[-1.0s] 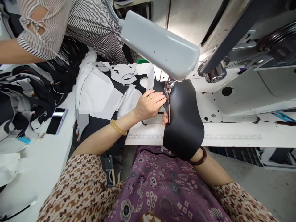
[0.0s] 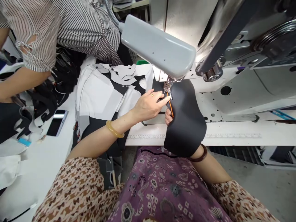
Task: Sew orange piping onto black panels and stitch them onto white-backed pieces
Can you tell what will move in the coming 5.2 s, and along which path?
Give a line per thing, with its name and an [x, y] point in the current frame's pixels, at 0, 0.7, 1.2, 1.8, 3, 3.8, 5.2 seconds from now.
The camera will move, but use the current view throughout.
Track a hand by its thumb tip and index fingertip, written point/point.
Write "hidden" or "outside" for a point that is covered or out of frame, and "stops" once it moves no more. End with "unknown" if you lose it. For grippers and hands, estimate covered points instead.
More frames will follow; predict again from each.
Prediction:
black panel with orange piping: [185, 120] [185, 119] [186, 117] [185, 110] [191, 109] [186, 92] [186, 92]
large white-backed black panel assembly: [97, 101] [97, 101] [97, 101] [97, 101] [97, 101] [96, 108] [162, 156]
left hand: [160, 102]/[169, 98] [156, 99]/[167, 99] [160, 98]/[168, 98] [165, 101]/[169, 101] [154, 107]/[158, 106] [95, 121]/[80, 116] [139, 120]/[139, 122]
right hand: [183, 108]/[172, 110] [186, 108]/[172, 105] [184, 106]/[172, 103] [195, 117]/[191, 110] [191, 99]/[192, 94] [196, 109]/[200, 101] [209, 146]/[212, 143]

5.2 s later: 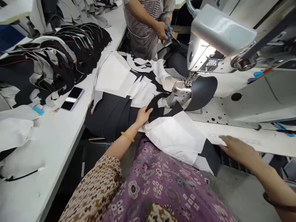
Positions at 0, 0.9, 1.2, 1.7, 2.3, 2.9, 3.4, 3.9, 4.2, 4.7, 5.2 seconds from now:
large white-backed black panel assembly: [178, 137] [196, 121] [196, 112] [199, 108] [210, 105] [212, 104] [210, 105] [209, 114] [218, 125] [243, 104] [242, 89]
left hand: [153, 108]/[152, 110] [170, 94]/[171, 96] [177, 80]/[179, 76] [175, 91]/[182, 89] [180, 94]/[188, 89] [185, 94]/[190, 89] [184, 96]/[192, 91] [184, 98]/[191, 91] [183, 99]/[191, 91] [184, 98]/[187, 96] [187, 97]/[188, 98]
right hand: [215, 141]/[218, 140] [174, 105]/[176, 108] [180, 91]/[181, 96] [186, 93]/[188, 98] [199, 80]/[200, 90] [195, 77]/[194, 78] [195, 78]/[193, 75] unknown

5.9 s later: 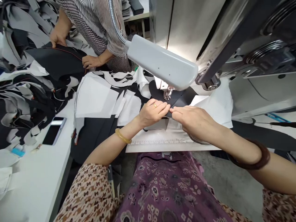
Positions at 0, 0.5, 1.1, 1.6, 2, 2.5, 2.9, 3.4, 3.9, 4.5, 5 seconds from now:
large white-backed black panel assembly: [206, 112] [206, 113] [204, 123] [195, 123] [193, 123] [204, 117] [199, 119] [196, 124] [202, 122] [198, 117] [199, 138]
left hand: [165, 110]/[169, 108] [168, 109]/[169, 107] [167, 107]/[166, 106] [165, 104]/[167, 105] [168, 105]/[166, 105] [165, 111]/[171, 109] [163, 104]/[167, 104] [167, 104]/[169, 103] [165, 108]/[170, 106] [167, 112]/[164, 114] [169, 109]/[168, 109]
right hand: [187, 118]/[183, 123] [180, 121]/[183, 122] [174, 128]/[181, 122] [190, 107]/[182, 106] [187, 111]/[182, 113] [191, 114]/[187, 119] [187, 112]/[183, 116] [187, 108]/[182, 110] [182, 114]/[180, 117] [184, 131]/[181, 128] [195, 126]/[189, 126]

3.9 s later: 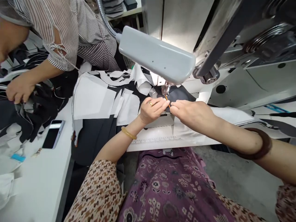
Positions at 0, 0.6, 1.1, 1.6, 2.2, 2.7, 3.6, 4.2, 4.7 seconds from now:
large white-backed black panel assembly: [201, 117] [198, 112] [200, 134] [223, 136] [205, 123] [209, 113] [211, 106] [217, 110] [209, 110]
left hand: [163, 105]/[169, 102] [165, 109]/[163, 111] [168, 106]/[167, 105] [169, 102]/[164, 104] [165, 102]/[166, 104] [164, 109]/[168, 107] [165, 103]/[168, 101] [166, 108]/[169, 106] [163, 102]/[168, 99]
right hand: [181, 110]/[180, 114] [183, 127]/[181, 124] [194, 121]/[189, 121] [200, 116]/[198, 114] [200, 115]/[193, 116] [176, 122]/[176, 125] [193, 110]/[189, 115] [176, 118]/[178, 123] [182, 106]/[181, 113]

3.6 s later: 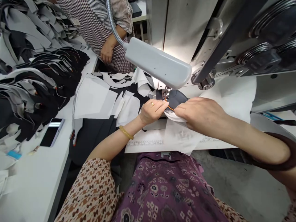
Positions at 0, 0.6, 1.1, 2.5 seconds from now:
large white-backed black panel assembly: [208, 111] [214, 114] [206, 115] [197, 129]
left hand: [165, 106]/[168, 104] [165, 111]/[169, 109] [163, 105]/[168, 102] [159, 109]/[162, 104]
right hand: [191, 114]/[187, 119] [175, 121]/[176, 126] [181, 110]/[180, 116] [162, 123]/[160, 113]

